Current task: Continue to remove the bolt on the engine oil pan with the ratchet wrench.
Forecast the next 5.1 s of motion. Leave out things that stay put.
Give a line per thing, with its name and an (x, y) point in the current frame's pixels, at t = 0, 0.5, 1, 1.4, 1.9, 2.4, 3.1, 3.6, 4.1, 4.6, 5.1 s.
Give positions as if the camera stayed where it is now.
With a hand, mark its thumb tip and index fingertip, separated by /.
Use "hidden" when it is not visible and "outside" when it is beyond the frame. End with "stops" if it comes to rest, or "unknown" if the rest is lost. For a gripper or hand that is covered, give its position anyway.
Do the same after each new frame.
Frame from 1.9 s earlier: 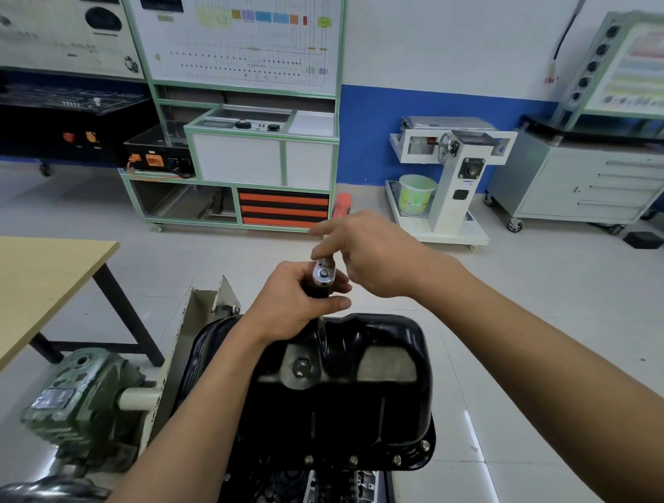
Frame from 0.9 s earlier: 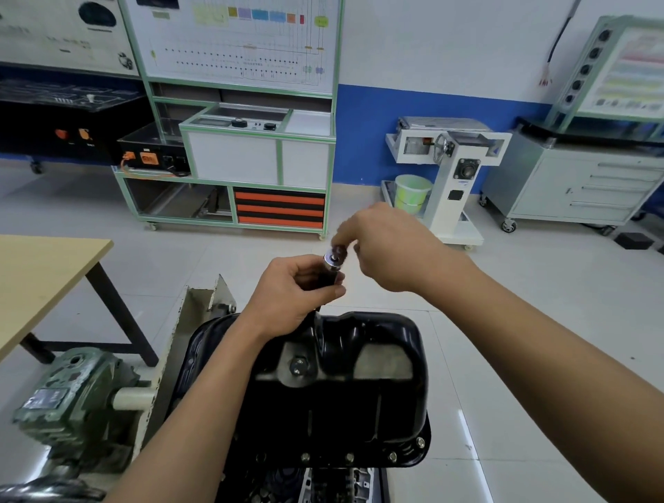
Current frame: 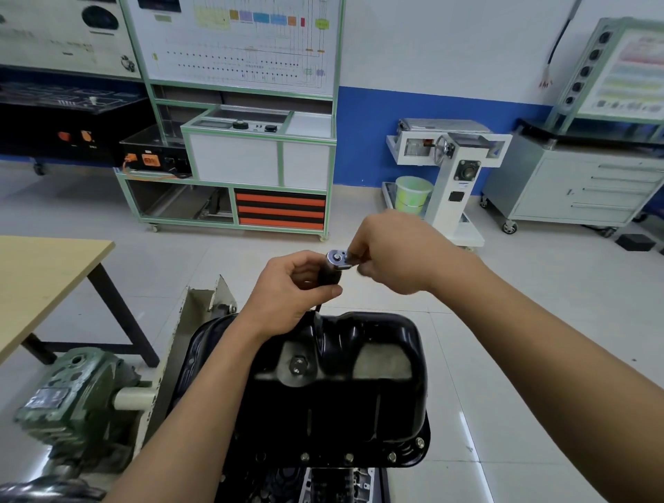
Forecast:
red-handled ratchet wrench with socket extension: (340, 260) (342, 254) (337, 261) (336, 264) (334, 280) (341, 264) (342, 279) (348, 262) (349, 264) (338, 269) (342, 259)
left hand: (337, 293)/(336, 270) (337, 291)/(339, 268) (337, 289)/(332, 268) (339, 303)/(342, 283) (326, 295)/(333, 287) (335, 300)/(343, 275) (335, 293)/(328, 276) (340, 300)/(346, 277) (340, 294)/(336, 277) (342, 303)/(340, 285) (339, 292)/(325, 280)
right hand: (360, 261)/(348, 264) (348, 261)/(350, 263) (342, 270)/(357, 272) (352, 257)/(318, 255) (314, 287)/(371, 293) (361, 253)/(330, 253) (319, 285)/(372, 296) (366, 256)/(330, 250) (355, 273)/(374, 278) (355, 265)/(343, 262) (347, 263)/(350, 259)

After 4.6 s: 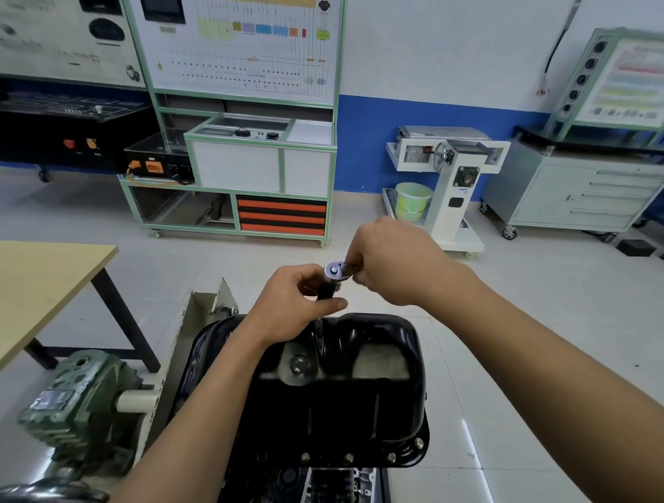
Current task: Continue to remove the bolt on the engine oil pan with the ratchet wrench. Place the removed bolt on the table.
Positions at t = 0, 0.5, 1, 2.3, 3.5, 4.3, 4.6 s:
red-handled ratchet wrench with socket extension: (338, 271) (342, 262) (337, 272) (347, 277) (356, 265) (202, 222) (104, 238)
left hand: (342, 304)/(340, 287) (339, 294)/(326, 282) (343, 297)/(331, 283) (346, 314)/(337, 300) (309, 320)/(302, 323) (126, 276)/(127, 276) outside
right hand: (354, 267)/(343, 264) (347, 265)/(349, 261) (340, 288)/(353, 283) (355, 287)/(328, 270) (340, 250)/(370, 254) (202, 200)/(222, 210) (102, 219)/(117, 230)

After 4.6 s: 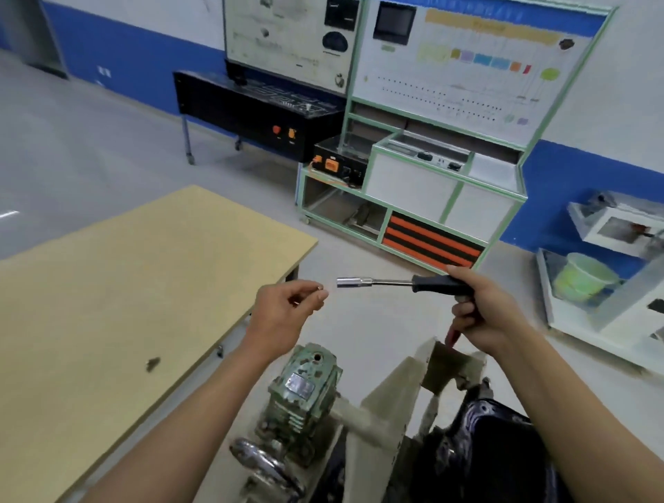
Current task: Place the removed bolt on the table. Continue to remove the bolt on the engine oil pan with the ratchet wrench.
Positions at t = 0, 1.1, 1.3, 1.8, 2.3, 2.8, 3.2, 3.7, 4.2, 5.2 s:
red-handled ratchet wrench with socket extension: (436, 284) (264, 323) (264, 321) (454, 268) outside outside outside outside outside outside
small metal bolt: (321, 288) (140, 372) (140, 372) hidden hidden hidden hidden hidden hidden hidden
left hand: (321, 295)/(326, 291) (132, 379)/(140, 376) (124, 384)/(128, 368) (423, 273)/(437, 274) outside outside outside outside outside outside
right hand: (445, 267)/(449, 279) (269, 308)/(281, 320) (271, 304)/(284, 319) (457, 244)/(472, 267) outside outside outside outside outside outside

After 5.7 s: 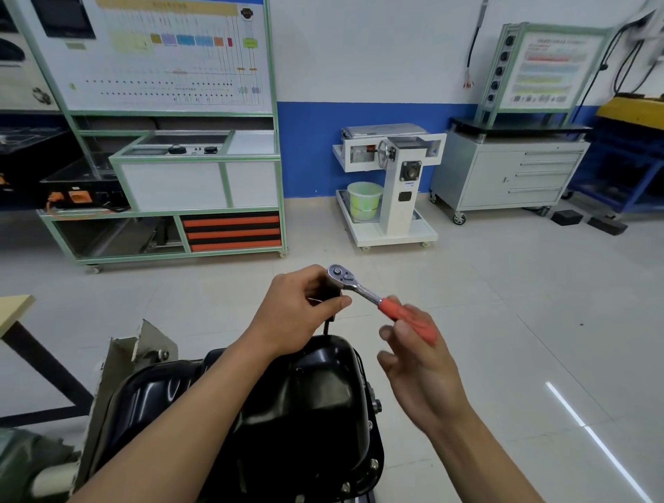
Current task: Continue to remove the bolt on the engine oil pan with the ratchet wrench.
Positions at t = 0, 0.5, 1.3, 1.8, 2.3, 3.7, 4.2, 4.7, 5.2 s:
red-handled ratchet wrench with socket extension: (358, 288) (348, 280) (347, 290) (349, 274) (334, 276) (344, 291) stops
left hand: (345, 300)/(340, 289) (339, 301)/(340, 293) (342, 295)/(343, 289) (341, 303)/(345, 290) (343, 309)/(339, 304) (343, 307)/(346, 294) (343, 326)/(347, 308) (348, 324)/(341, 306) (342, 328)/(344, 311)
right hand: (389, 327)/(398, 307) (394, 295)/(395, 284) (359, 330)/(400, 326) (393, 260)/(392, 259) (345, 257)/(348, 252) (319, 316)/(370, 323) (361, 273)/(336, 290) (342, 303)/(372, 293) (359, 270)/(344, 281)

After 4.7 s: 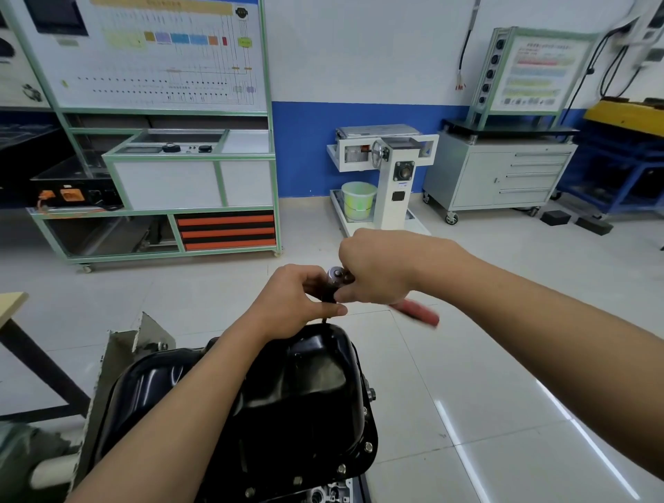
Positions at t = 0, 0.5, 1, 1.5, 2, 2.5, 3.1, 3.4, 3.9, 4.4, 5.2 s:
red-handled ratchet wrench with socket extension: (340, 276) (342, 277) (333, 272) (335, 276) (332, 273) (334, 291) (329, 276) (329, 269) (330, 273) (336, 268) (344, 272)
right hand: (338, 291)/(367, 281) (354, 260)/(340, 271) (344, 273)/(353, 266) (337, 296)/(359, 279) (346, 263)/(318, 271) (312, 281)/(353, 274) (345, 273)/(303, 285) (330, 275)/(328, 268) (332, 290)/(347, 278) (345, 268)/(329, 261) (359, 262)/(331, 261)

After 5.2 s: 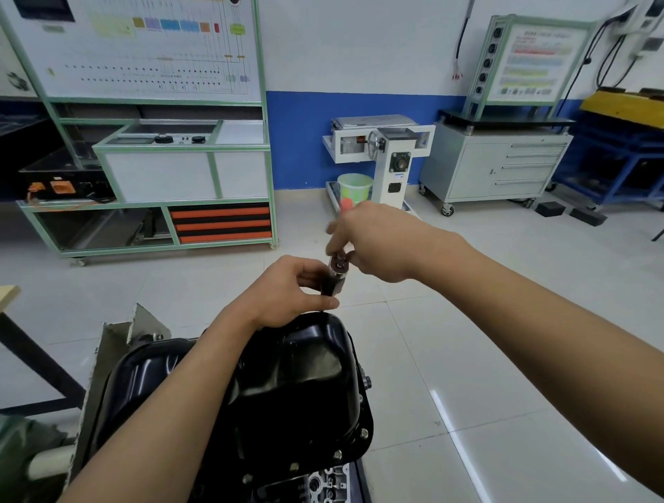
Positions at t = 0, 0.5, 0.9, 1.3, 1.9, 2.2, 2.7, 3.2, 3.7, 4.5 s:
red-handled ratchet wrench with socket extension: (339, 261) (333, 258) (329, 262) (321, 261) (323, 264) (322, 259) (328, 257) stops
right hand: (354, 251)/(326, 250) (333, 271)/(355, 264) (325, 277)/(357, 270) (335, 257)/(306, 255) (313, 276)/(349, 265) (338, 260)/(344, 256) (334, 260)/(321, 247) (325, 280)/(354, 265) (344, 253)/(310, 251) (347, 256)/(338, 252)

